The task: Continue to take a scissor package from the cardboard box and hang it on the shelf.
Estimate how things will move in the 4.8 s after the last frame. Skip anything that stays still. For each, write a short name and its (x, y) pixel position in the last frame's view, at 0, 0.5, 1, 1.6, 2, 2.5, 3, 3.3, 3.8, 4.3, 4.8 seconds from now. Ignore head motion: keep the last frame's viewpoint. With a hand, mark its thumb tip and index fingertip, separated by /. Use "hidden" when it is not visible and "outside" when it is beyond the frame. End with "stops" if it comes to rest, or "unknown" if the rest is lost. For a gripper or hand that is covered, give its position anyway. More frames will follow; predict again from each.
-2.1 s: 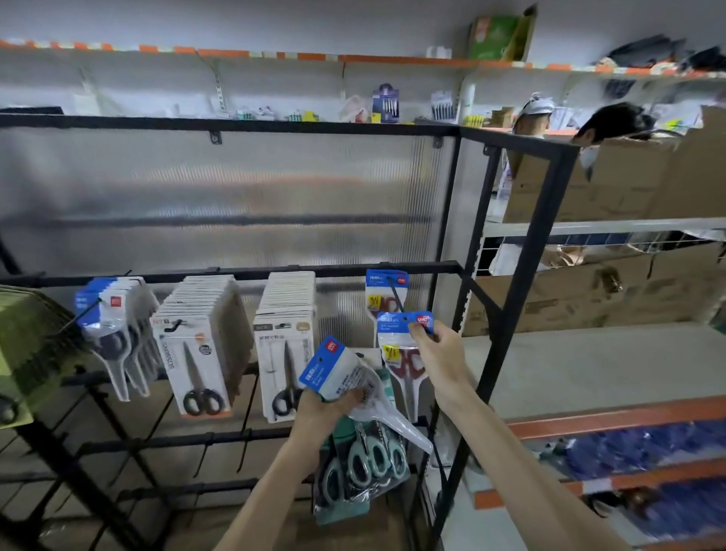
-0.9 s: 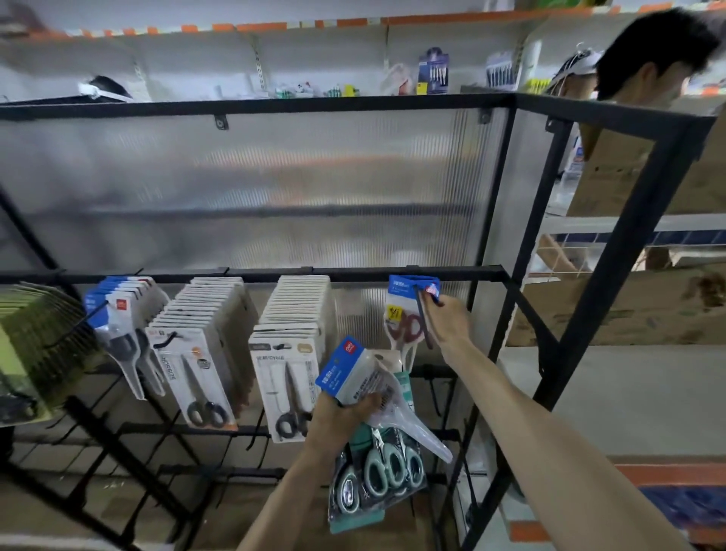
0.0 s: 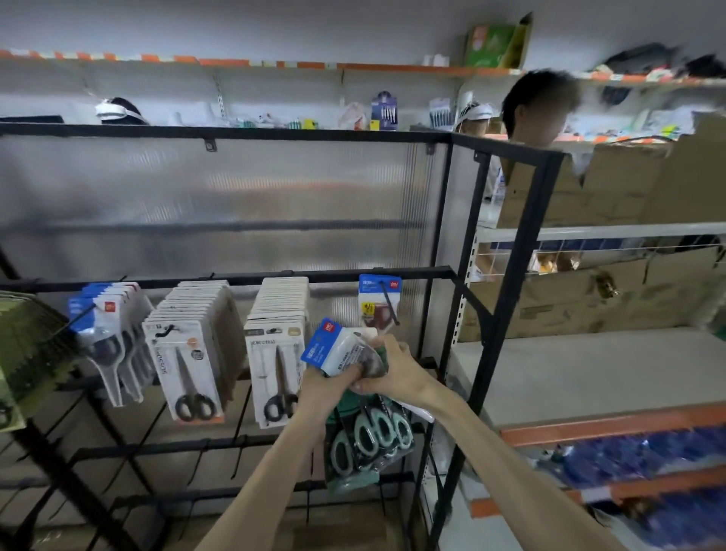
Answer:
red scissors pack with blue header: (346, 354) (380, 331) (424, 364) (398, 354) (402, 359) (396, 353) (401, 364) (402, 358) (391, 333) (381, 310) (381, 310)
green scissors pack: (403, 427) (393, 422) (386, 416) (383, 419) (379, 420) (380, 406) (381, 401) (381, 391) (377, 377) (391, 389) (420, 400)
green scissors pack: (378, 425) (364, 419) (361, 421) (357, 424) (355, 424) (358, 412) (358, 403) (359, 393) (355, 384) (370, 396) (378, 431)
green scissors pack: (345, 441) (325, 443) (324, 452) (324, 458) (323, 458) (326, 444) (326, 437) (329, 422) (328, 412) (341, 431) (361, 483)
green scissors pack: (354, 482) (339, 496) (336, 507) (338, 511) (336, 509) (341, 495) (342, 485) (345, 470) (343, 456) (359, 476) (389, 528)
blue scissors on white card: (365, 334) (329, 337) (337, 345) (334, 353) (337, 356) (337, 344) (334, 336) (335, 328) (339, 317) (345, 329) (347, 366)
left hand: (358, 366)/(346, 354) (343, 365)/(331, 360) (341, 374)/(330, 367) (339, 380)/(331, 373) (341, 382)/(334, 375) (340, 373)/(334, 365) (339, 364)/(331, 357) (340, 355)/(334, 348) (343, 345)/(337, 336) (352, 358)/(341, 350) (360, 392)/(344, 392)
right hand: (352, 390)/(369, 345) (369, 357)/(375, 337) (400, 352)/(413, 337) (410, 327)/(410, 330) (410, 336)/(413, 343) (403, 323)/(410, 332) (404, 332)/(415, 336) (409, 330)/(419, 336) (401, 298)/(403, 307) (396, 318)/(393, 328) (429, 384)/(430, 381)

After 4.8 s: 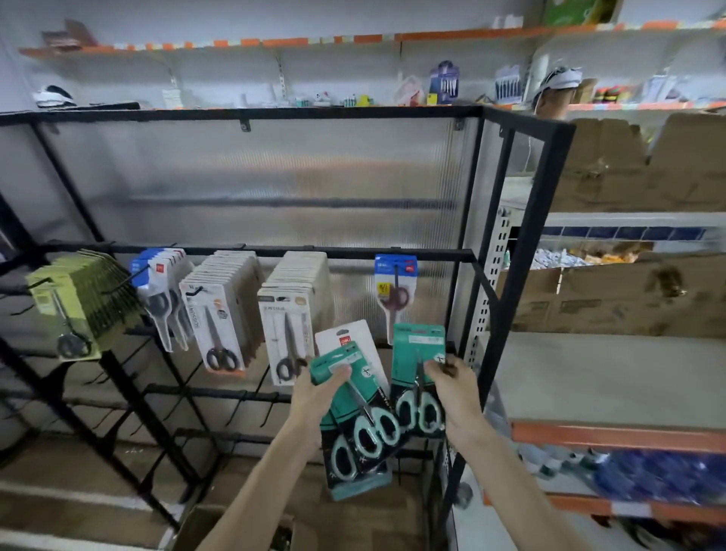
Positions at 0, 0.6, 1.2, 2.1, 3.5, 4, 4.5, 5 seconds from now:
green scissors pack: (417, 379) (393, 463) (417, 425) (417, 410) (416, 369) stops
green scissors pack: (365, 400) (310, 480) (365, 451) (368, 422) (408, 406) (419, 415) stops
green scissors pack: (343, 443) (273, 522) (336, 478) (351, 451) (380, 431) (364, 439) (359, 436) (359, 434)
green scissors pack: (362, 486) outside (340, 524) (360, 481) (380, 484) (361, 489) (359, 484) (360, 481)
blue scissors on white card: (344, 337) (303, 406) (363, 386) (361, 370) (379, 360) (369, 377) (361, 376) (363, 374)
left hand: (352, 363)/(339, 361) (302, 436)/(294, 429) (361, 411)/(354, 403) (361, 393)/(356, 386) (390, 389)/(380, 383) (372, 400)/(367, 392) (364, 397)/(358, 390) (366, 392)/(359, 389)
right hand: (425, 364)/(428, 362) (399, 442)/(394, 447) (426, 405)/(425, 411) (425, 394)/(425, 394) (408, 383)/(409, 388) (426, 397)/(427, 400) stops

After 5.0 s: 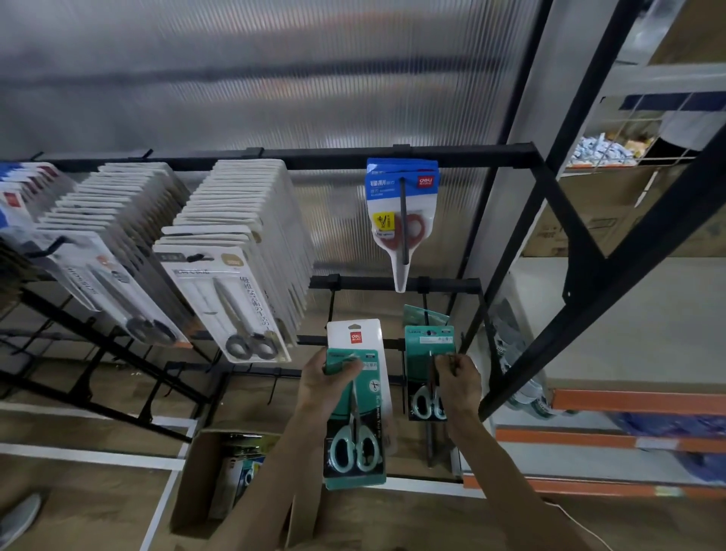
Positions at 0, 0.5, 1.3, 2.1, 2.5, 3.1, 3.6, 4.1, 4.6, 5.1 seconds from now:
green scissors pack: (429, 371) (422, 323) (423, 306) stops
green scissors pack: (353, 417) (356, 425) (399, 417) (391, 444) (414, 446) (399, 407) (432, 355) (437, 393) (429, 366) (431, 366)
green scissors pack: (355, 482) (356, 492) (400, 488) (404, 515) (426, 523) (386, 497) (400, 465) (349, 400) (356, 379) (361, 369)
blue scissors on white card: (356, 336) (357, 339) (395, 326) (408, 347) (392, 348) (438, 485) (451, 481) (351, 332) (359, 310) (368, 302)
left hand: (361, 362)/(351, 355) (360, 366)/(351, 360) (394, 340)/(388, 346) (398, 355)/(400, 382) (376, 348)/(397, 375) (380, 352)/(402, 388) (418, 447)/(415, 406) (352, 378)/(344, 355) (359, 351)/(348, 331) (367, 343)/(359, 330)
right hand: (441, 357)/(441, 357) (442, 306)/(436, 323) (413, 374)/(417, 368) (400, 392)/(431, 367) (404, 386)/(424, 387) (420, 348)/(423, 361) (477, 326)/(473, 339) (447, 352)/(448, 358) (437, 325)/(438, 329) (438, 328)/(438, 329)

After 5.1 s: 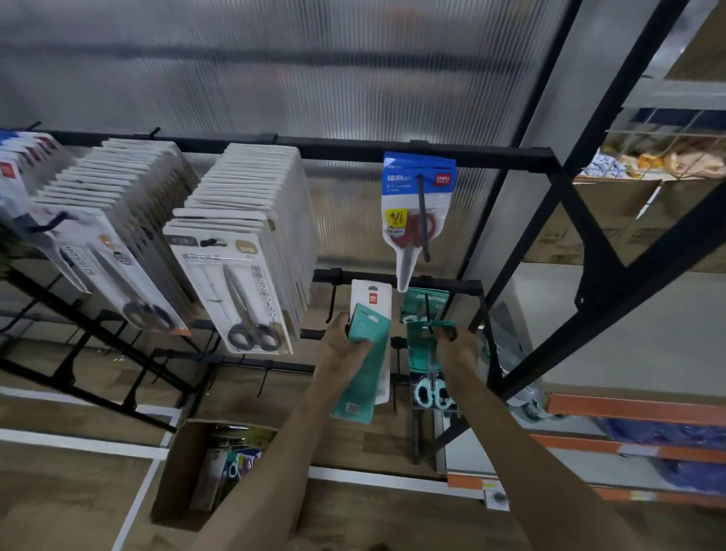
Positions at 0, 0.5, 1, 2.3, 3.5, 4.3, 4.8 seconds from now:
green scissors pack: (430, 365) (428, 367) (432, 371) (426, 308) stops
green scissors pack: (362, 365) (355, 361) (358, 372) (402, 389) (396, 389) (427, 370) (431, 373)
blue scissors on white card: (372, 298) (366, 295) (370, 305) (371, 312) (367, 341) (352, 381) (362, 382)
left hand: (369, 339)/(362, 326) (360, 341)/(355, 323) (362, 350)/(352, 327) (374, 326)/(385, 339) (363, 347)/(371, 350) (334, 351)/(338, 357) (346, 349)/(349, 354)
right hand: (439, 328)/(439, 328) (439, 333)/(438, 336) (442, 329)/(438, 333) (378, 404)/(404, 380) (387, 392)/(402, 364) (442, 349)/(437, 357) (445, 351)/(439, 360)

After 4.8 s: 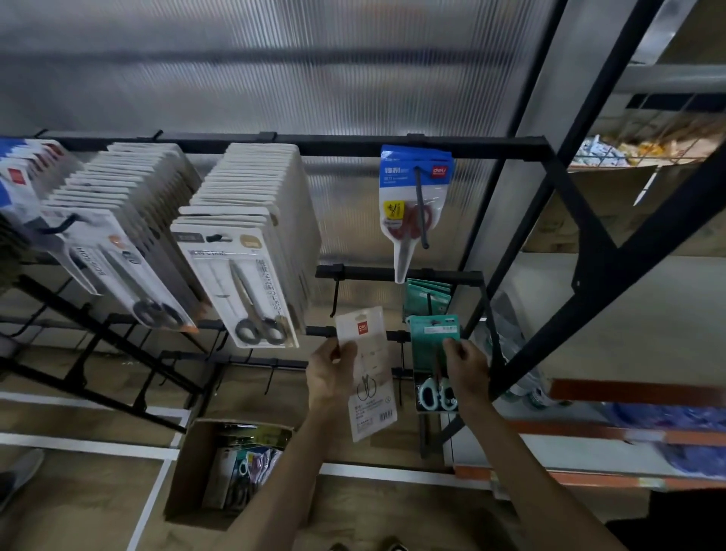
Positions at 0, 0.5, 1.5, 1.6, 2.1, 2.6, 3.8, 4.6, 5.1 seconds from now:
green scissors pack: (434, 362) (427, 321) (423, 305) stops
blue scissors on white card: (366, 373) (364, 378) (336, 443) (325, 457) (282, 461) (323, 390) (348, 352) (328, 321) (328, 321)
left hand: (350, 341)/(353, 346) (345, 351)/(352, 357) (310, 427)/(315, 418) (255, 433)/(269, 424) (174, 446)/(189, 427) (229, 436)/(232, 427) (285, 395)/(298, 347) (273, 411)/(281, 363) (131, 456)/(147, 401)
right hand: (448, 340)/(441, 350) (442, 303)/(438, 322) (342, 426)/(330, 432) (338, 442)/(330, 436) (290, 447)/(282, 446) (326, 354)/(320, 372) (355, 324)/(350, 340) (335, 349)/(349, 346) (199, 414)/(210, 408)

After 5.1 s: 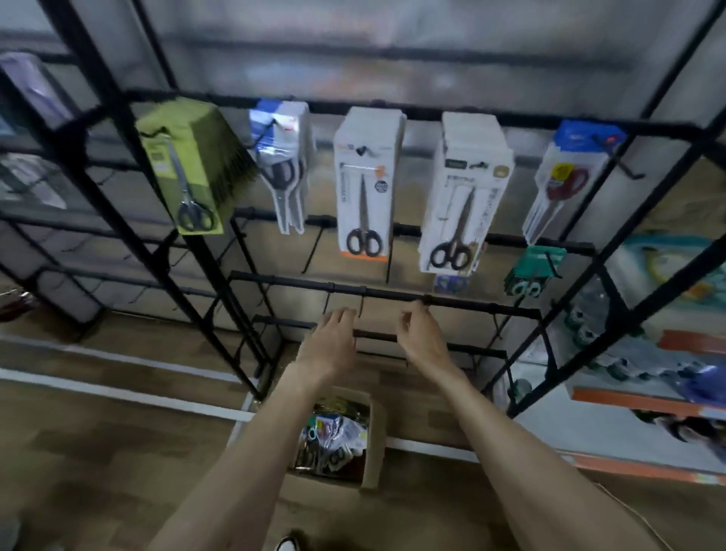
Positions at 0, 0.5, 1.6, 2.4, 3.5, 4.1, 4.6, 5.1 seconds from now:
bunch of assorted scissors packs: (331, 441) (331, 441) (319, 441) (318, 442) (314, 444) (308, 432) (275, 384) (250, 276)
left hand: (348, 345)/(352, 307) (243, 319)/(255, 301) (301, 439)/(286, 423) (316, 440)/(316, 433) (317, 434)/(307, 429) (309, 425)/(310, 419) (268, 382)/(267, 368) (243, 280)/(247, 271)
right hand: (399, 318)/(402, 317) (290, 312)/(298, 316) (334, 433)/(360, 429) (324, 442)/(344, 425) (314, 439)/(332, 430) (306, 431)/(310, 409) (289, 375)/(306, 374) (266, 263)/(271, 250)

